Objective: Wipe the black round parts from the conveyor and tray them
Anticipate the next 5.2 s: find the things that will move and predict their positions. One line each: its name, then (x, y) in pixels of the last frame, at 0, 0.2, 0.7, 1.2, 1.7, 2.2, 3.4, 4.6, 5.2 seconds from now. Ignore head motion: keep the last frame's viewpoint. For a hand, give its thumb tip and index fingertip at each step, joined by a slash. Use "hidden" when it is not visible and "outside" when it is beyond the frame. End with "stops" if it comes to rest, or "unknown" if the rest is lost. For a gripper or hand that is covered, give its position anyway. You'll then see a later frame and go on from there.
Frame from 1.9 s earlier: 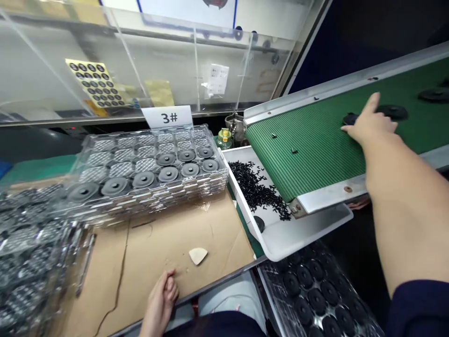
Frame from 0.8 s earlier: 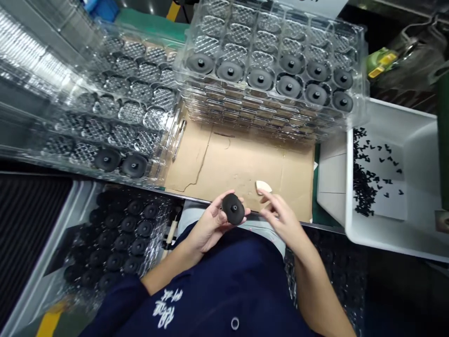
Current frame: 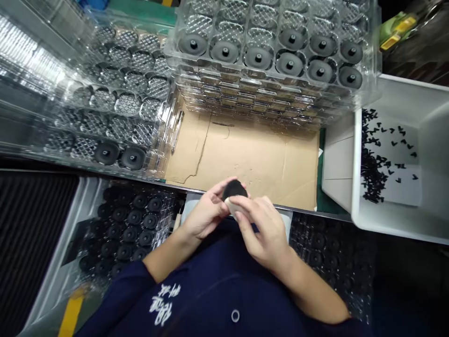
black round plastic part: (235, 193) (253, 207) (271, 221) (259, 208) (236, 196) (238, 200) (248, 200) (239, 204) (250, 207)
cream wedge-shaped sponge: (233, 207) (248, 184) (265, 200) (240, 201) (274, 184) (257, 186) (255, 200) (274, 176) hidden
left hand: (237, 207)/(237, 178) (248, 215)/(254, 185) (263, 228)/(272, 206) (253, 217)/(261, 199) (226, 201)/(242, 177) (226, 206)/(244, 179) (242, 214)/(247, 176) (233, 212)/(249, 186) (242, 217)/(253, 187)
right hand: (240, 209)/(229, 197) (255, 202)/(247, 188) (272, 207)/(257, 200) (258, 205)/(244, 191) (270, 190)/(271, 179) (259, 187)/(256, 178) (257, 213)/(250, 192) (274, 180)/(268, 166) unknown

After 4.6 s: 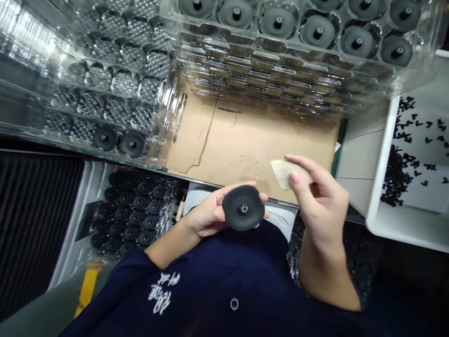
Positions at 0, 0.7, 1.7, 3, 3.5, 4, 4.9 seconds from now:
black round plastic part: (243, 208) (252, 210) (241, 193) (248, 211) (238, 193) (237, 193) (97, 259)
cream wedge-shaped sponge: (285, 173) hidden (270, 199) (232, 191) (274, 168) stops
left hand: (235, 214)/(255, 183) (245, 220)/(260, 184) (225, 192)/(249, 173) (240, 202)/(259, 194) (217, 176)/(254, 179) (246, 214)/(238, 167) (99, 255)/(96, 257)

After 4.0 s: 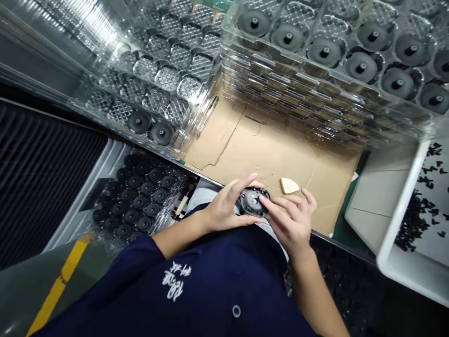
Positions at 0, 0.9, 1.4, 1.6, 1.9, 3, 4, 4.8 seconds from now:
black round plastic part: (253, 201) (95, 234) (113, 244) (116, 244) hidden hidden hidden hidden
left hand: (260, 224)/(261, 177) (98, 231)/(95, 232) (110, 245)/(103, 247) (111, 244)/(105, 247) unknown
right hand: (269, 209)/(265, 197) (237, 177)/(243, 179) (240, 170)/(245, 168) (241, 170)/(245, 167) (240, 169)/(244, 167) (236, 183)/(231, 179) unknown

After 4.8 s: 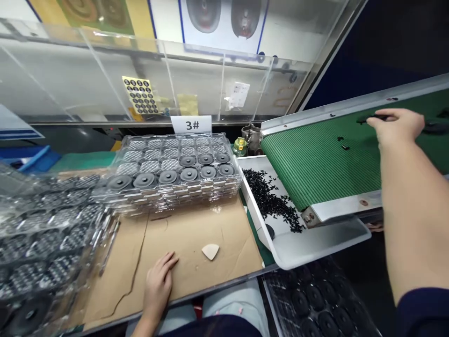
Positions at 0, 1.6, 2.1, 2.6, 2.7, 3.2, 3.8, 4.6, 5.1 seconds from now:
black round plastic part: hidden outside (167, 330) (166, 322) (163, 320) stops
left hand: (170, 268)/(178, 260) outside/(163, 309) (151, 327)/(179, 302) (151, 316)/(178, 292) (148, 315)/(175, 292) (142, 317)/(173, 291) (147, 316)/(178, 288) (146, 314)/(172, 291) (146, 315)/(172, 292)

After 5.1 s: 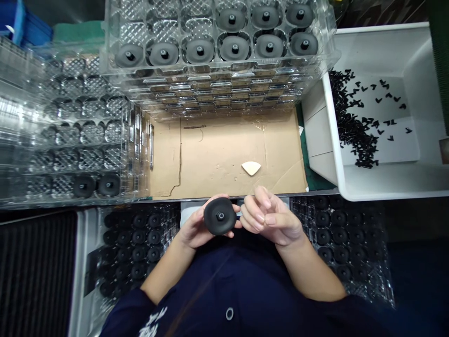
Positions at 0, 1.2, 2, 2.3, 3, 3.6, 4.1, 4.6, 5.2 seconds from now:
black round plastic part: (220, 216) (220, 217) (220, 216) (219, 216) (219, 216) (220, 216) (219, 214) (221, 208) (218, 200)
left hand: (206, 211)/(226, 198) (205, 212)/(227, 199) (205, 208)/(228, 197) (204, 209)/(226, 197) (205, 210)/(228, 198) (205, 209)/(227, 197) (204, 208)/(225, 197) (208, 202)/(227, 192) (207, 194)/(220, 179)
right hand: (267, 222)/(269, 210) (274, 218)/(274, 222) (275, 215)/(274, 220) (272, 216)/(272, 220) (269, 211)/(269, 217) (264, 207)/(265, 213) (264, 199)/(261, 207) (294, 180)/(295, 188) (269, 218)/(264, 217)

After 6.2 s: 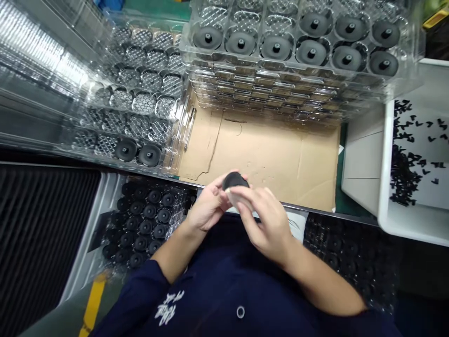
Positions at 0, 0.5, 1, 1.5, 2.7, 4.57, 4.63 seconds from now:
black round plastic part: (235, 184) (272, 203) (281, 221) hidden (250, 192) (254, 198) (253, 196)
cream wedge-shaped sponge: (235, 198) (290, 179) (322, 199) (271, 190) (267, 207) (269, 179) (282, 186)
left hand: (234, 188)/(242, 172) (265, 212)/(272, 181) (286, 224)/(287, 202) unknown
right hand: (242, 195)/(230, 181) (275, 207)/(267, 189) (294, 210)/(274, 202) (277, 196)/(261, 182) (255, 204)/(244, 193) (274, 191)/(258, 179) (279, 192)/(268, 180)

